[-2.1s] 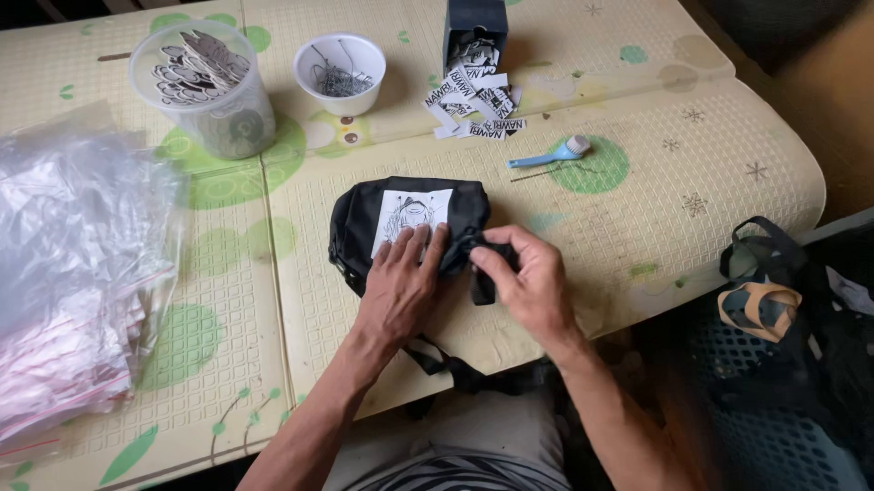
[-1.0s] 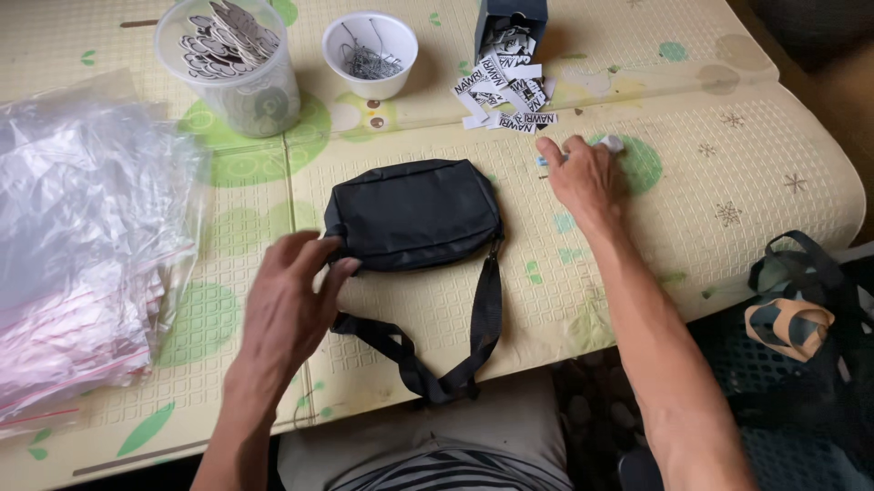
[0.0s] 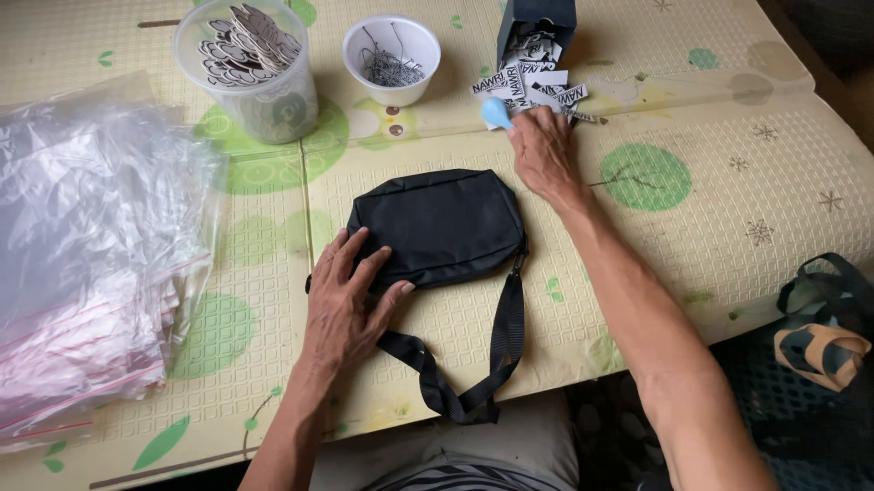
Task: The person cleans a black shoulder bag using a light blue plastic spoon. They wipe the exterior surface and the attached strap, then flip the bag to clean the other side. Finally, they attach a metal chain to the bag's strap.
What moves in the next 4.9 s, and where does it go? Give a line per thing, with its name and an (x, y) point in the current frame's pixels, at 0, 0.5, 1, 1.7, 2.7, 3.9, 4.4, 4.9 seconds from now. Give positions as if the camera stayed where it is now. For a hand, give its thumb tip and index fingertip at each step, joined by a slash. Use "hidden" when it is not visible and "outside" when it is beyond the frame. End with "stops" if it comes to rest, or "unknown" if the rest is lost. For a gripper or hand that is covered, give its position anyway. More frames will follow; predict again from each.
black shoulder bag: (437, 228) (435, 226) (435, 227) (444, 235) (440, 240) (435, 240) stops
light blue plastic brush: (503, 119) (512, 84) (508, 114) (492, 147) (505, 269) (425, 280) (396, 216) (375, 305)
left hand: (411, 284)/(389, 250) (406, 286)/(386, 250) (410, 283)/(389, 250) (406, 289)/(380, 258) (401, 289)/(374, 264) (397, 296)/(363, 266) (397, 299)/(347, 250) (400, 304)/(342, 244)
right hand: (511, 131)/(514, 132) (528, 96)/(527, 97) (522, 129)/(519, 113) (513, 161)/(503, 145) (539, 257)/(514, 260) (459, 268)/(437, 273) (429, 211)/(411, 203) (413, 283)/(392, 290)

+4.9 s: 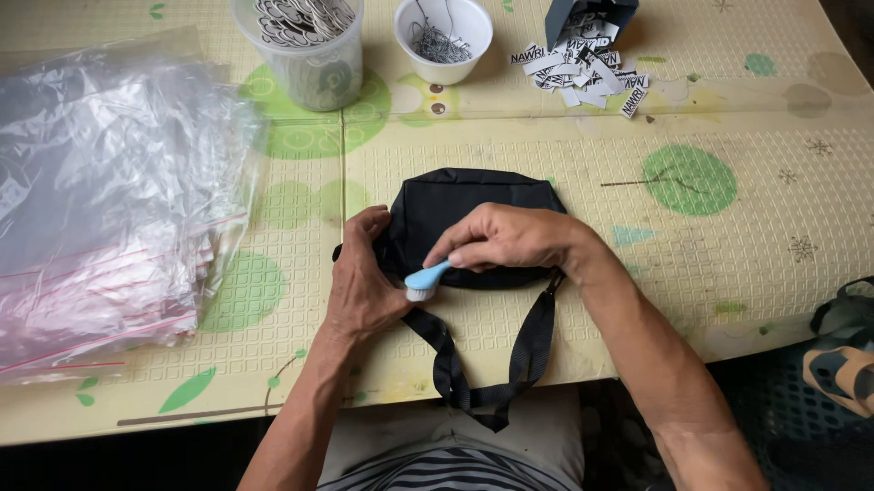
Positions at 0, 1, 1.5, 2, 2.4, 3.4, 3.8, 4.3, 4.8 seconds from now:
light blue plastic brush: (432, 276) (605, 266) (489, 288) (531, 296) (539, 273) (538, 281) (469, 214) (489, 171) (473, 172)
left hand: (435, 283)/(383, 217) (434, 275)/(403, 239) (425, 280)/(419, 239) (435, 254)/(424, 261) (428, 239)/(413, 264) (420, 242)/(402, 277) (432, 259)/(422, 247) (414, 231)/(393, 200) (418, 250)/(428, 219)
right hand: (452, 263)/(430, 268) (627, 280)/(604, 267) (515, 305)/(499, 280) (552, 330)/(540, 292) (557, 301)/(546, 270) (549, 316)/(545, 280) (490, 238)/(471, 208) (502, 194)/(493, 165) (489, 188)/(475, 160)

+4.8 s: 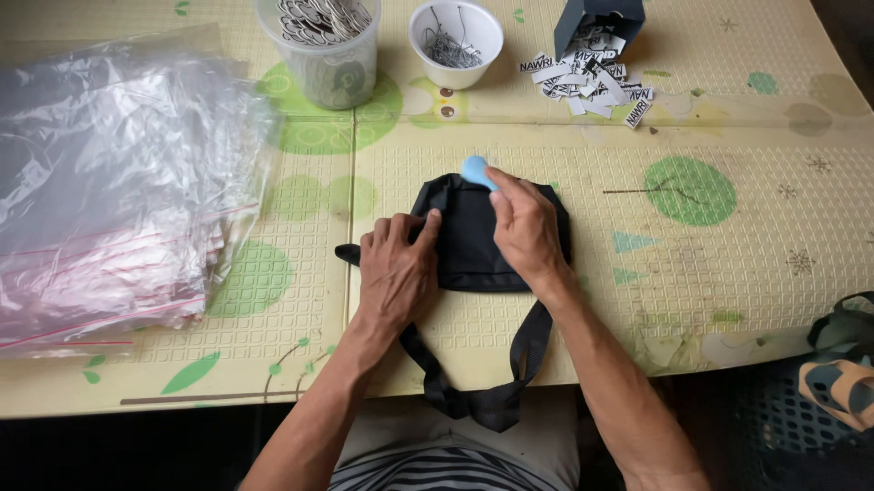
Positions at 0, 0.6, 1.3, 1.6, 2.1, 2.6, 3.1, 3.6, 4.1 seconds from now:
light blue plastic brush: (479, 173) (482, 162) (552, 206) (596, 190) (588, 181) (554, 187) (553, 180) (579, 231) (471, 263)
left hand: (423, 247)/(434, 217) (426, 250)/(432, 218) (517, 215)/(527, 194) (576, 184)/(552, 197) (559, 185)/(534, 189) (532, 194)/(523, 183) (538, 197)/(525, 186) (540, 170)/(536, 186) (529, 126)/(535, 179)
right hand: (494, 190)/(482, 163) (498, 182)/(486, 160) (564, 229)/(559, 200) (607, 213)/(603, 186) (599, 200)/(595, 175) (569, 200)/(555, 184) (572, 193)/(556, 176) (601, 253)/(580, 232) (489, 294)/(473, 266)

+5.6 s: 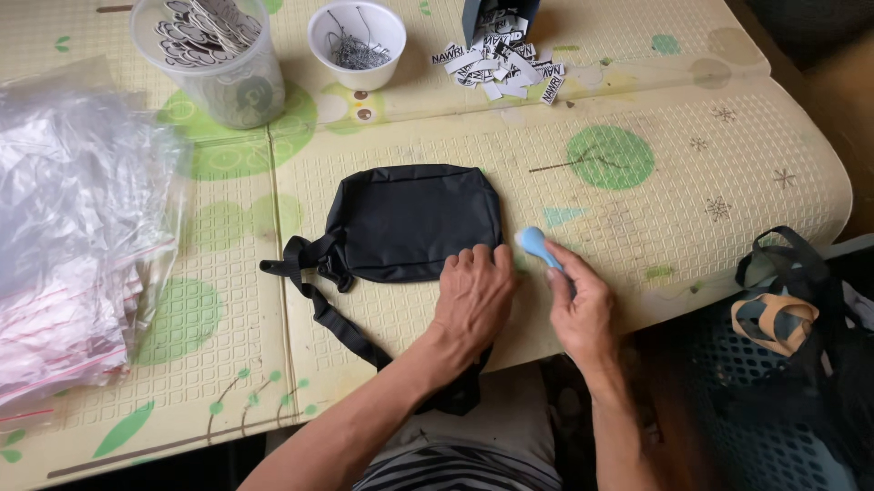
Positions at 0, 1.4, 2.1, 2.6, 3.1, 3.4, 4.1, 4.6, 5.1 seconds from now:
light blue plastic brush: (539, 248) (500, 255) (531, 240) (508, 259) (520, 258) (481, 242) (409, 219) stops
left hand: (505, 279)/(497, 274) (484, 268)/(471, 261) (497, 275)/(482, 266) (496, 290)/(499, 286) (429, 273)/(431, 260) (358, 283)/(307, 265) (325, 285)/(311, 242) (314, 296)/(329, 271) (291, 277)/(313, 263)
right hand: (553, 267)/(543, 239) (526, 279)/(502, 254) (548, 265)/(535, 237) (528, 282)/(509, 257) (541, 280)/(528, 257) (506, 272)/(488, 242) (425, 239)/(416, 216) (423, 239)/(416, 216) (417, 241)/(412, 218)

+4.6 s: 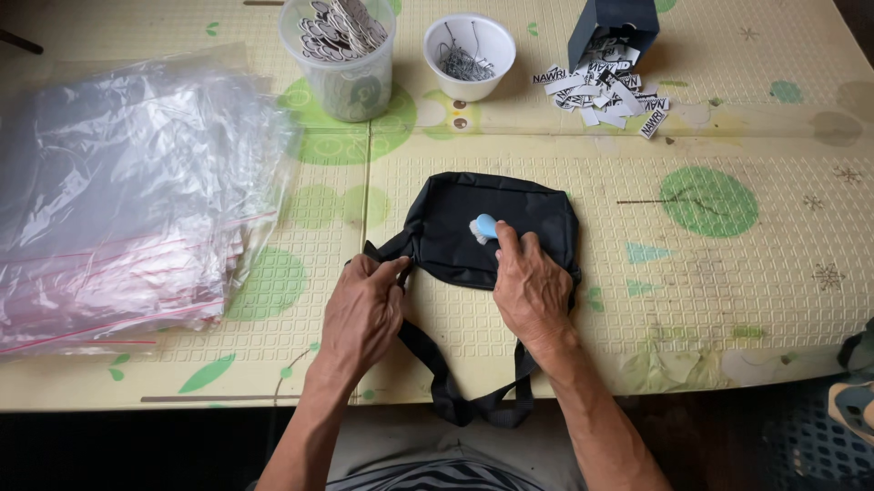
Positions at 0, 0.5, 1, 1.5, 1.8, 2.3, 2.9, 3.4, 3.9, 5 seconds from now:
light blue plastic brush: (489, 228) (485, 231) (411, 235) (406, 260) (411, 243) (420, 229) (398, 281) (423, 263) (411, 282) (629, 234)
left hand: (390, 287)/(406, 265) (376, 265)/(396, 255) (366, 262)/(388, 256) (404, 284)/(387, 254) (407, 280)/(392, 260) (407, 287)/(390, 284) (399, 292)/(382, 296) (400, 284)/(378, 270) (392, 291)/(377, 274) (551, 272)/(560, 242)
right hand: (501, 251)/(498, 228) (496, 252)/(494, 229) (429, 257)/(410, 237) (432, 270)/(412, 258) (435, 262)/(416, 247) (440, 247)/(425, 225) (413, 286)/(393, 273) (443, 278)/(427, 264) (433, 299)/(413, 279) (636, 254)/(634, 229)

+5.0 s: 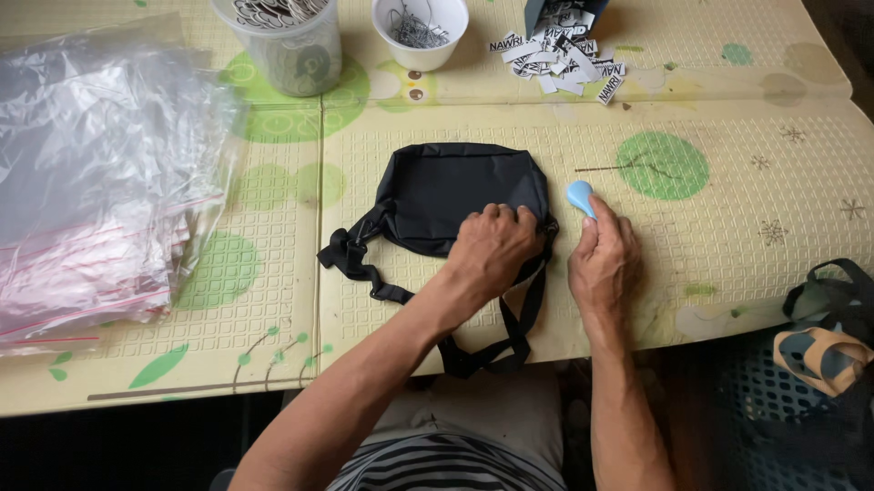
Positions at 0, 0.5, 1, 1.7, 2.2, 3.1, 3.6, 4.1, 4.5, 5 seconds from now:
black shoulder bag: (462, 199) (466, 204) (468, 209) (466, 205) (466, 205) (544, 144) (434, 205) (427, 208) (425, 206) (420, 207)
light blue plastic brush: (584, 200) (526, 252) (399, 304) (563, 233) (530, 239) (620, 222) (526, 220) (366, 194) (370, 171) (400, 209)
left hand: (511, 243)/(519, 212) (508, 201)/(527, 197) (514, 199)/(529, 200) (509, 204)/(529, 198) (508, 206)/(524, 202) (460, 64)/(460, 82) (360, 233)/(348, 208) (356, 229)/(338, 220) (351, 229)/(341, 214) (335, 222)/(336, 189)
right hand: (591, 220)/(589, 195) (533, 270)/(524, 244) (396, 309)/(382, 293) (574, 258)/(571, 236) (543, 269)/(533, 241) (627, 249)/(630, 219) (540, 252)/(535, 223) (393, 204)/(368, 190) (400, 178)/(369, 165) (431, 221)/(404, 208)

